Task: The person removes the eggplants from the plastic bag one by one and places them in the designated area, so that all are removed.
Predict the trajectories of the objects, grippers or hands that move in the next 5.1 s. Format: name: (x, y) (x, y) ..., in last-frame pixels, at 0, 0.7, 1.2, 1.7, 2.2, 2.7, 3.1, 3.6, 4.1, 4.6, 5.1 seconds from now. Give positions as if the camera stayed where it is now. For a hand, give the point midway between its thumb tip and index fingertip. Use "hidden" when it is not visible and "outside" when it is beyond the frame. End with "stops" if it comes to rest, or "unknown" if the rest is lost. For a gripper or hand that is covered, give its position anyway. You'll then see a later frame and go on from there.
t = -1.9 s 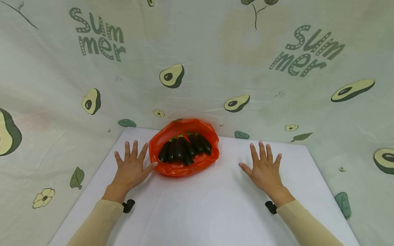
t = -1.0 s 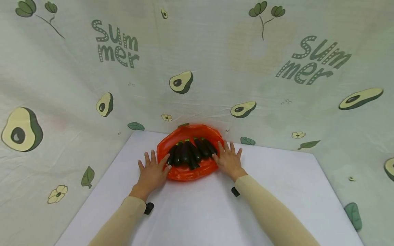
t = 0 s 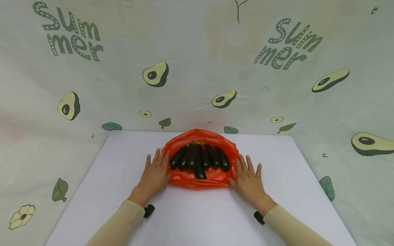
red plastic bag: (201, 159) (199, 162) (198, 159) (199, 158) (200, 158) (199, 159) (199, 161) (199, 163) (196, 164) (191, 160) (190, 160)
dark purple eggplant: (223, 159) (219, 157) (219, 157) (219, 157) (219, 157) (219, 157) (217, 157) (218, 157) (214, 156) (207, 152) (207, 152)
left hand: (170, 164) (169, 173) (172, 163) (169, 161) (170, 160) (169, 160) (169, 160) (169, 162) (167, 160) (161, 159) (160, 158)
right hand: (234, 170) (232, 171) (232, 168) (232, 162) (217, 149) (215, 147) (218, 149) (218, 153) (213, 151) (207, 147) (207, 148)

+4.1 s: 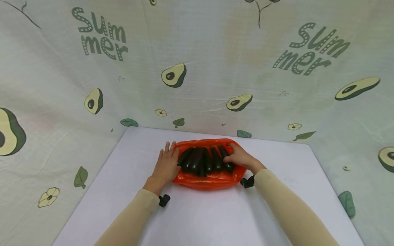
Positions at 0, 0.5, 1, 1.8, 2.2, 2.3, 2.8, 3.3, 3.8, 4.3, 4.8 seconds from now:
dark purple eggplant: (227, 159) (220, 154) (220, 154) (234, 149) (249, 146) (252, 146) (252, 156) (248, 158) stops
right hand: (226, 153) (220, 149) (220, 150) (236, 146) (251, 144) (254, 144) (254, 154) (250, 156) stops

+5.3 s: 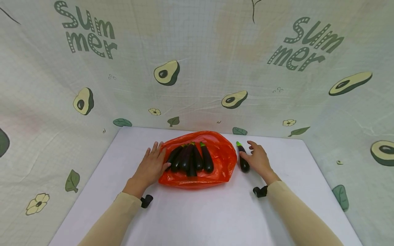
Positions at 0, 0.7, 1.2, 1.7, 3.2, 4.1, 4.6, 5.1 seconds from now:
dark purple eggplant: (207, 158) (207, 158) (207, 158) (206, 159) (210, 155) (231, 152) (247, 151) (257, 152)
right hand: (246, 148) (215, 142) (209, 148) (207, 151) (211, 148) (234, 146) (250, 142) (260, 144)

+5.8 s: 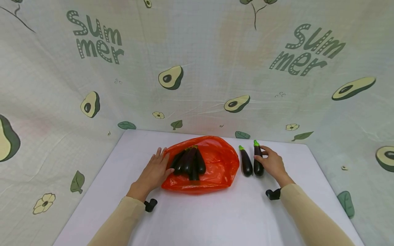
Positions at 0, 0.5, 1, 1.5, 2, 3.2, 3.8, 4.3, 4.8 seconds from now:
right hand: (261, 152) (260, 153) (258, 155) (259, 155) (261, 155) (234, 145) (208, 152) (201, 152) (199, 153)

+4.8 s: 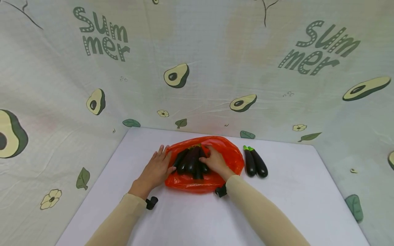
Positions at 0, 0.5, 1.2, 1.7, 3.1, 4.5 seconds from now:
dark purple eggplant: (204, 161) (213, 162) (217, 162) (220, 162) (230, 162) (246, 156)
right hand: (203, 153) (213, 156) (217, 157) (221, 156) (233, 154) (251, 148)

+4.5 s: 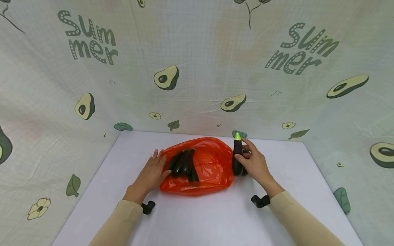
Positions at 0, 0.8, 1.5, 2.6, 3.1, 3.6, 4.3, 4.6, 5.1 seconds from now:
dark purple eggplant: (238, 155) (260, 152) (267, 156) (262, 161) stops
right hand: (242, 147) (264, 143) (270, 148) (264, 154) (263, 155) (264, 155) (265, 155) (266, 155) (266, 152)

